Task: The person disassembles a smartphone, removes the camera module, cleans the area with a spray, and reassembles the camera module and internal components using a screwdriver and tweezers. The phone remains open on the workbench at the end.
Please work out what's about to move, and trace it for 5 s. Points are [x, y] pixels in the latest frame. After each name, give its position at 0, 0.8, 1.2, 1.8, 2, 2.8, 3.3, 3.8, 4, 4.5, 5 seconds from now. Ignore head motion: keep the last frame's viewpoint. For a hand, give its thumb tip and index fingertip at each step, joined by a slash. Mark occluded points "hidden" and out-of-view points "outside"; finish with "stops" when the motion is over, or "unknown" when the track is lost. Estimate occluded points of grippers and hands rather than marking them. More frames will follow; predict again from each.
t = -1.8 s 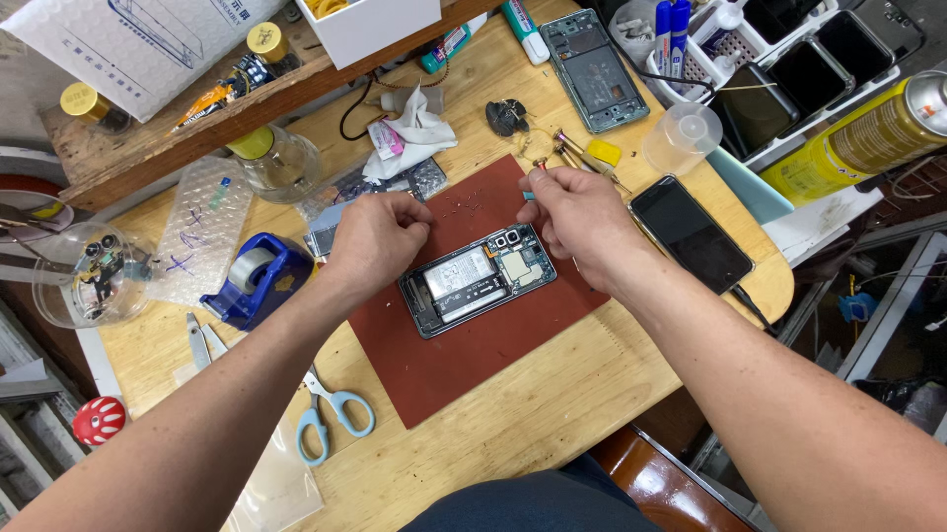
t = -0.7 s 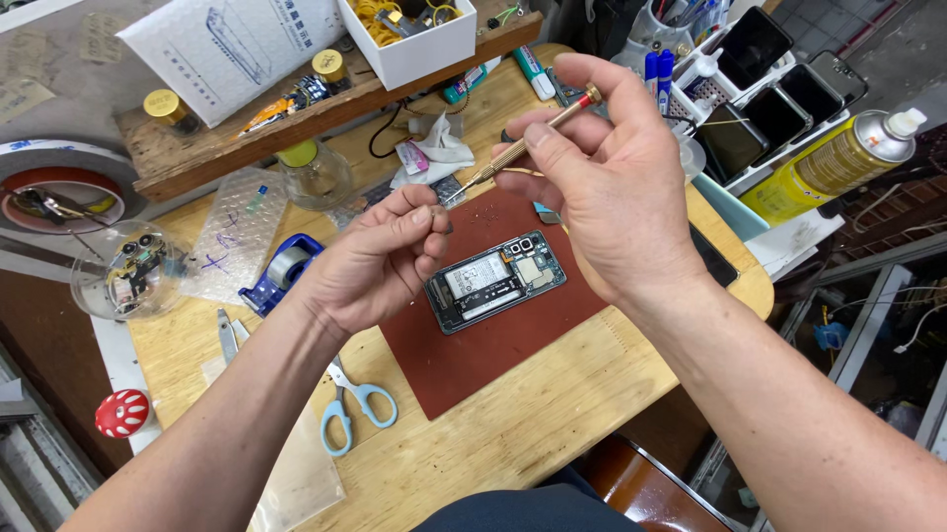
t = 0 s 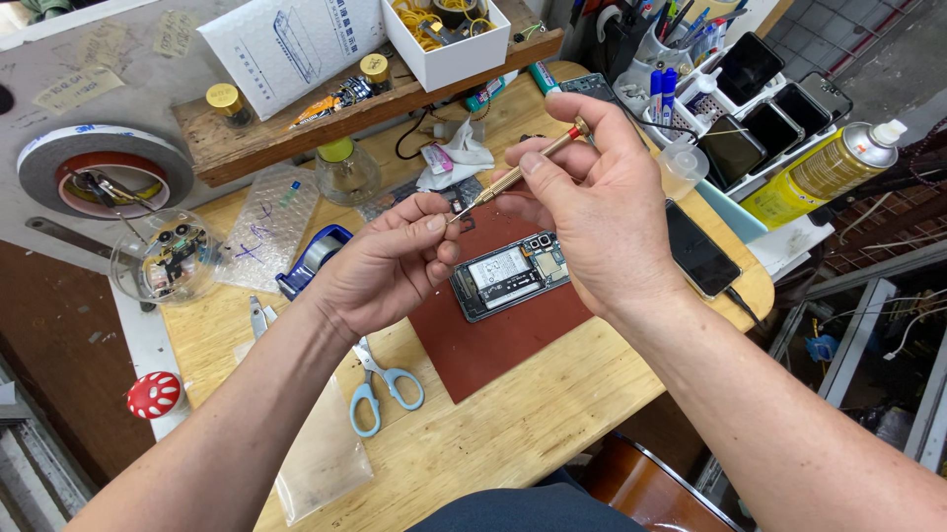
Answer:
gold screwdriver with red cap: [518, 171] [476, 233] [472, 235] [462, 255] [447, 218] hidden hidden [634, 282] [614, 278] [597, 271] [615, 257]
left hand: [437, 221]/[443, 209] [423, 284]/[463, 249] [419, 295]/[461, 259] [426, 299]/[458, 263] [456, 314]/[454, 254] [465, 320]/[453, 263] [466, 319]/[449, 267] [473, 314]/[464, 273] [494, 313]/[474, 275] [522, 305]/[513, 267] [533, 298]/[529, 242]
right hand: [535, 153]/[547, 101] [469, 242]/[470, 230] [470, 248]/[466, 234] [456, 268]/[460, 253] [453, 267]/[456, 247] [456, 267]/[444, 254] [463, 264]/[463, 245] [640, 264]/[632, 267] [624, 284]/[619, 284] [603, 286]/[607, 274] [612, 272]/[625, 269]

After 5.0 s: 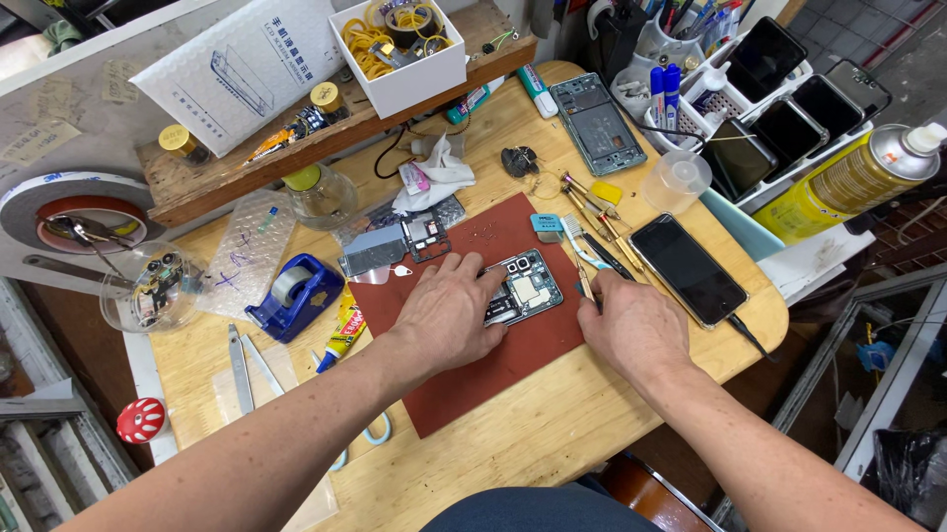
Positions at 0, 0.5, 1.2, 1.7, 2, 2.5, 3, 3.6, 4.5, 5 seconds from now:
black phone inner cover with charging coil flap: [394, 242] [394, 242] [394, 242] [418, 233] [417, 234] [411, 216] [421, 221] [443, 203] [419, 297] [428, 294]
white and teal toothbrush: [595, 257] [595, 257] [595, 257] [595, 257] [595, 257] [595, 257] hidden hidden [612, 271] [583, 241]
left hand: [497, 332]/[496, 271] [501, 330]/[507, 283] [494, 331]/[481, 275] [430, 268]/[402, 197] [429, 268]/[400, 186] [404, 260]/[364, 172] [372, 203]/[395, 214] [382, 249]/[408, 248] [398, 263]/[413, 268] [409, 257]/[422, 260]
right hand: [585, 302]/[603, 297] [588, 302]/[604, 300] [598, 287]/[607, 286] [599, 303]/[609, 286] [598, 288]/[606, 273] [434, 226]/[433, 225] [447, 204]/[441, 213] [488, 177]/[477, 173] [641, 282]/[640, 275] [593, 262]/[596, 249]

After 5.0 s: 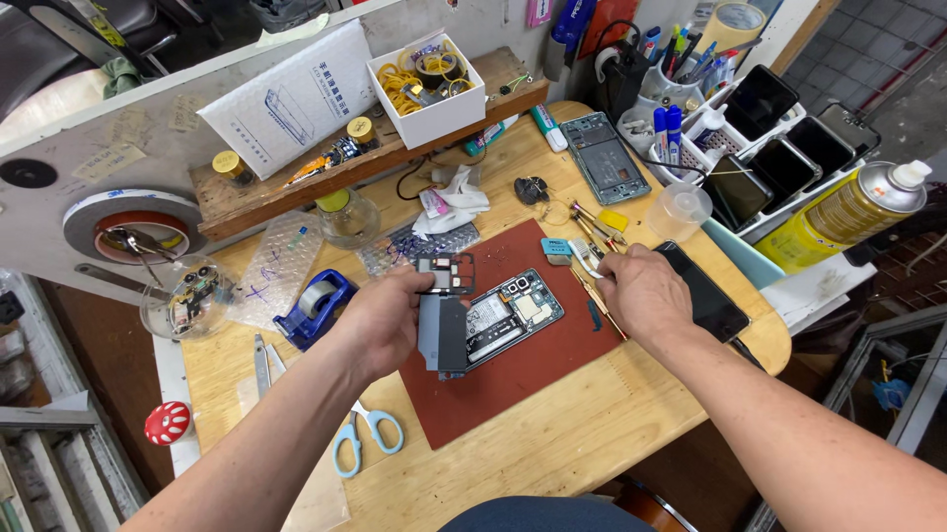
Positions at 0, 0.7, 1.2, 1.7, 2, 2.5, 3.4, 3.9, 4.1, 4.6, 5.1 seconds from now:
black phone inner cover with charging coil flap: [442, 310] [728, 269] [767, 250] [733, 251] [656, 266] [540, 297] [455, 311] [445, 343] [420, 340] [457, 368] [445, 330]
white and teal toothbrush: [590, 262] outside [936, 167] [937, 169] [788, 172] [595, 233] [456, 270] [455, 307] [562, 280] [511, 310] [574, 277]
left hand: [426, 273]/[439, 277] [719, 227]/[742, 230] [760, 212]/[783, 216] [708, 201]/[743, 201] [636, 214]/[667, 219] [531, 242]/[555, 235] [458, 255]/[481, 249] [448, 292]/[472, 286] [422, 294]/[446, 297] [463, 333]/[478, 331] [432, 286]/[464, 292]
right hand: [600, 281]/[603, 270] [920, 210]/[944, 160] [901, 212]/[897, 171] [908, 203]/[909, 164] [749, 223]/[751, 164] [628, 237]/[606, 194] [577, 256]/[553, 217] [550, 303]/[533, 264] [603, 289]/[603, 257] [560, 335]/[547, 302] [606, 291]/[614, 280]

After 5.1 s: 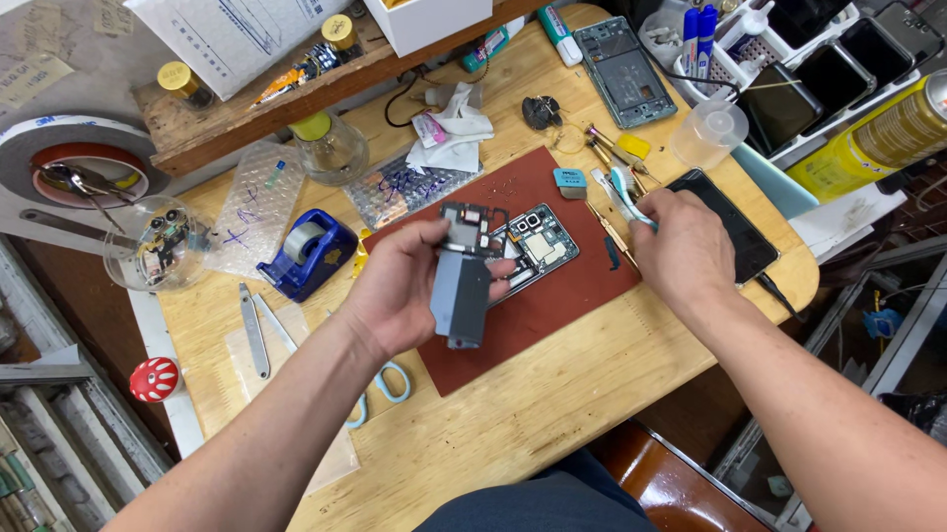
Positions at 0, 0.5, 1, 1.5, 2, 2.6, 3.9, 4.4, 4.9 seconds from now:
black phone inner cover with charging coil flap: [465, 273] [539, 248] [526, 256] [522, 255] [520, 255] [519, 257] [520, 257] [517, 256] [442, 265]
white and teal toothbrush: [635, 208] [671, 225] stops
left hand: [444, 222]/[481, 230] [546, 273]/[536, 222] [527, 286]/[504, 239] [520, 301]/[495, 243] [520, 299]/[494, 241] [520, 298]/[493, 242] [520, 293]/[494, 242] [522, 298]/[492, 231] [454, 287]/[426, 226]
right hand: [637, 227]/[645, 215] [580, 224]/[572, 241] [566, 241]/[569, 235] [566, 240]/[570, 237] [563, 240]/[563, 237] [561, 246]/[559, 241] [560, 239]/[563, 240] [554, 243]/[558, 241] [567, 250]/[564, 249]

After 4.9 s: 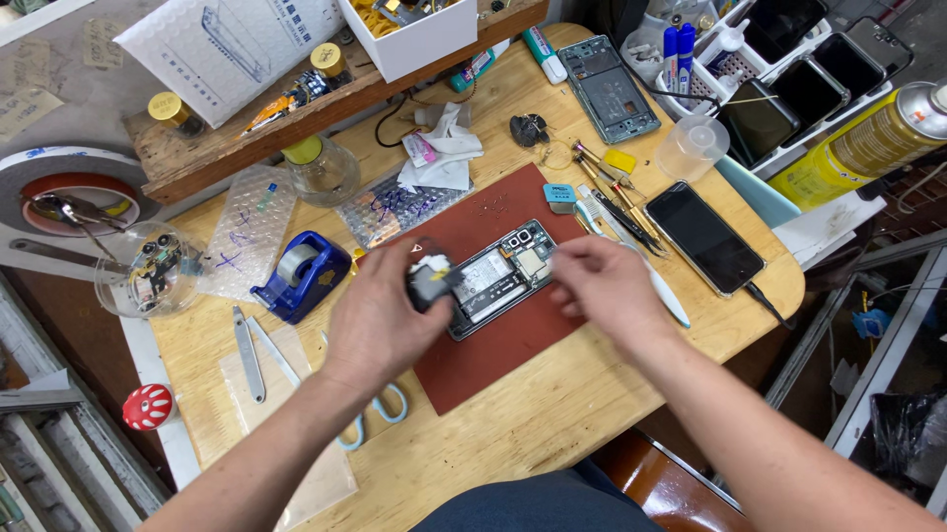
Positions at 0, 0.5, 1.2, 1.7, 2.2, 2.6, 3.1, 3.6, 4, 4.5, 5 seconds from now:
black phone inner cover with charging coil flap: [431, 281] [417, 287] [385, 315] stops
white and teal toothbrush: [645, 269] [623, 250] [641, 263] [657, 246] stops
brass screwdriver with dark cap: [602, 188] [602, 188] [602, 188] [602, 188] [622, 222] [645, 264] [613, 192] [598, 166] [613, 148] [639, 145] [654, 147]
left hand: [443, 303]/[414, 243] [428, 312]/[394, 269] [542, 307]/[520, 261] [534, 302]/[519, 258] [536, 304]/[525, 258] [534, 306]/[524, 261] [532, 307]/[523, 259] [539, 301]/[527, 255] [549, 293]/[534, 253] [548, 289]/[534, 254] [534, 296]/[527, 257]
right hand: [554, 263]/[552, 261] [636, 268]/[643, 261] [657, 263]/[658, 257] [625, 262]/[640, 259] [623, 226]/[629, 220] [641, 270]/[647, 264] [633, 263]/[627, 251] [594, 184]/[604, 176] [612, 166]/[622, 154] [618, 158]/[617, 148] [633, 158]/[632, 153]

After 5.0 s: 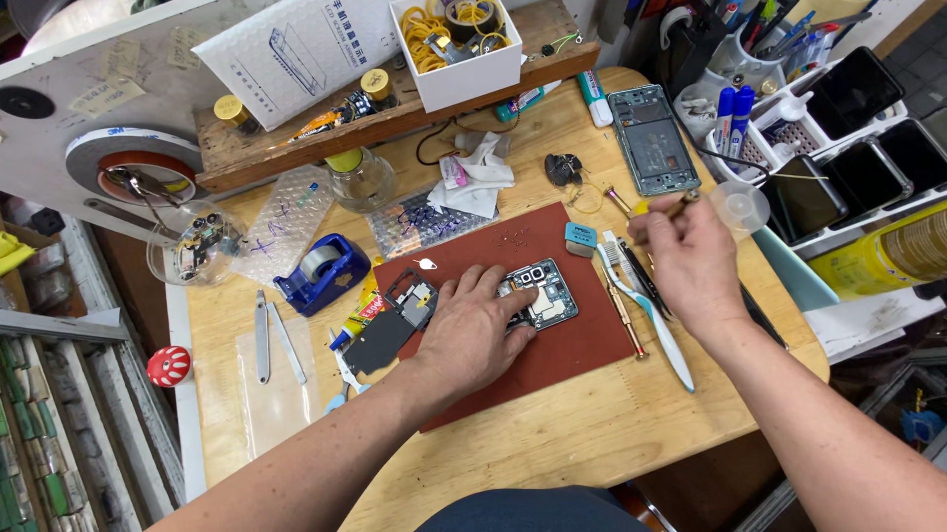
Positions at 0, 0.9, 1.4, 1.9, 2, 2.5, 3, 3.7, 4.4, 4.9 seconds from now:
brass screwdriver with dark cap: [673, 208] [646, 245] [675, 256] [676, 258] [674, 255] [666, 234] [626, 177] [616, 189] [604, 180] [603, 175]
black magnet covered with small metal parts: [562, 168] [562, 168] [562, 168] [562, 168] [561, 164] [556, 164] [570, 179] [537, 184] [545, 190] [547, 194]
left hand: [529, 335]/[530, 294] [522, 332]/[527, 294] [526, 327]/[526, 293] [558, 174]/[552, 175] [567, 165]/[545, 137] [556, 173]/[542, 156] [574, 200]/[548, 169] [534, 207]/[513, 156] [539, 203]/[530, 181] [536, 204]/[530, 184]
right hand: [652, 215]/[653, 209] [636, 252]/[627, 248] [645, 260]/[641, 256] [647, 263]/[644, 257] [650, 264]/[644, 259] [638, 240]/[631, 238] [600, 179]/[592, 179] [589, 193]/[583, 188] [578, 184]/[567, 195] [571, 196]/[564, 184]

